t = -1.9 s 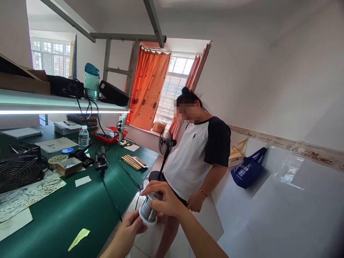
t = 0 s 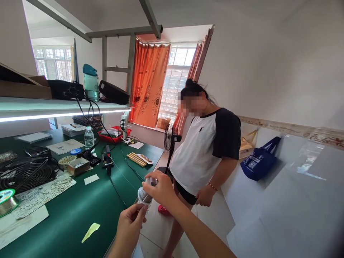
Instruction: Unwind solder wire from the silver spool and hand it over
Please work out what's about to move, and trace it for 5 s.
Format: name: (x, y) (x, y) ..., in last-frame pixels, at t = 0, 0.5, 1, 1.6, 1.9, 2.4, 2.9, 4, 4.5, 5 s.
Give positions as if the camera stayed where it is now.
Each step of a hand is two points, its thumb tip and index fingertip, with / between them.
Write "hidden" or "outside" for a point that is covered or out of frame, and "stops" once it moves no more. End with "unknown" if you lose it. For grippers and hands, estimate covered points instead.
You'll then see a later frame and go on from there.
silver solder wire spool: (146, 193) (151, 192) (146, 189) (144, 195) (149, 189) (139, 198) (149, 183) (139, 196) (135, 202) (138, 197)
left hand: (151, 203)/(148, 212) (128, 215)/(121, 233) (134, 219)/(129, 215) (128, 205)/(122, 221) unknown
right hand: (144, 184)/(143, 181) (150, 180)/(146, 180) (145, 178)/(144, 178) (143, 182)/(138, 182) (148, 178)/(145, 176) (138, 185)/(135, 183) (150, 172)/(145, 173) (138, 184)/(134, 183) (134, 190)/(129, 189) (137, 185)/(134, 185)

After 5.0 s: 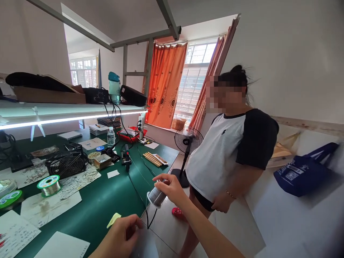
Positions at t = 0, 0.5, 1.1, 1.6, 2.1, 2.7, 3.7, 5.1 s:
silver solder wire spool: (156, 196) (152, 199) (151, 196) (153, 186) (130, 186) (129, 187) (128, 183) (114, 164)
left hand: (143, 229)/(142, 234) (147, 211)/(146, 212) (144, 225)/(147, 229) (143, 220)/(140, 208) (126, 173)/(132, 174) (130, 178)/(131, 179) (135, 177)/(130, 170) (122, 159)/(116, 151)
right hand: (156, 184)/(152, 183) (151, 188)/(148, 185) (150, 184)/(150, 184) (149, 175)/(154, 175) (129, 170)/(134, 174) (125, 199)/(129, 180) (142, 192)/(141, 196) (143, 199)/(139, 205)

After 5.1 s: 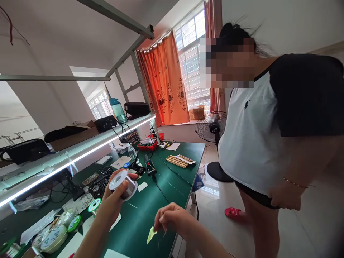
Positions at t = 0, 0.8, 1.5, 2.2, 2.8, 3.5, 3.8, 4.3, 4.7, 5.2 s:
silver solder wire spool: (124, 186) (128, 192) (126, 192) (124, 193) (134, 202) (131, 199) (128, 192) (129, 192) (132, 189) (128, 187)
left hand: (127, 179)/(125, 172) (131, 183)/(131, 176) (128, 185)/(130, 177) (127, 188)/(128, 177) (133, 194)/(138, 183) (129, 191)/(134, 180) (131, 183)/(130, 177) (132, 182)/(131, 177) (137, 180)/(133, 178) (131, 177)/(129, 176)
right hand: (164, 216)/(162, 223) (156, 217)/(155, 225) (173, 204)/(170, 206) (180, 224)/(176, 230) (145, 196)/(141, 200) (144, 224)/(142, 230) (159, 220)/(156, 229) (158, 208)/(158, 215) (169, 247)/(171, 255) (165, 246)/(166, 245)

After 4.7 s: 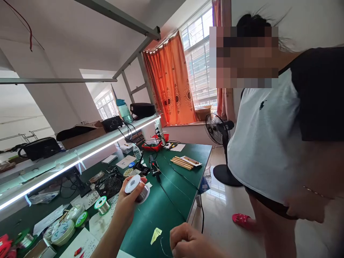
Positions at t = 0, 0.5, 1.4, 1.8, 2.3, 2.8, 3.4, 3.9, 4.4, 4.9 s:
silver solder wire spool: (138, 190) (134, 187) (133, 187) (138, 189) (134, 189) (138, 194) (139, 198) (133, 192) (138, 202) (133, 190)
left hand: (143, 181)/(138, 179) (137, 177)/(135, 176) (140, 178)/(134, 177) (145, 181)/(136, 179) (140, 179)/(135, 178) (144, 184)/(139, 181) (145, 190)/(141, 185) (140, 183)/(136, 180) (142, 194)/(140, 187) (140, 182)/(137, 179)
right hand: (175, 252)/outside (171, 251)/(172, 250) (177, 244)/(179, 248) (157, 204)/(155, 198) (179, 240)/(183, 248) (153, 194)/(151, 198) (156, 196)/(158, 200) (189, 221)/(189, 223) (146, 201)/(148, 206) (173, 236)/(173, 241)

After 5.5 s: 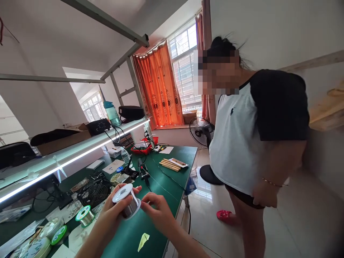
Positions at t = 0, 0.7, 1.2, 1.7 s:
silver solder wire spool: (127, 201) (125, 196) (124, 194) (118, 204)
left hand: (133, 192)/(131, 188) (132, 188)/(128, 184) (130, 185)/(125, 181) (114, 197)/(121, 187)
right hand: (138, 201)/(139, 206) (132, 223)/(132, 231) (149, 203)/(147, 200) (134, 199)/(130, 203)

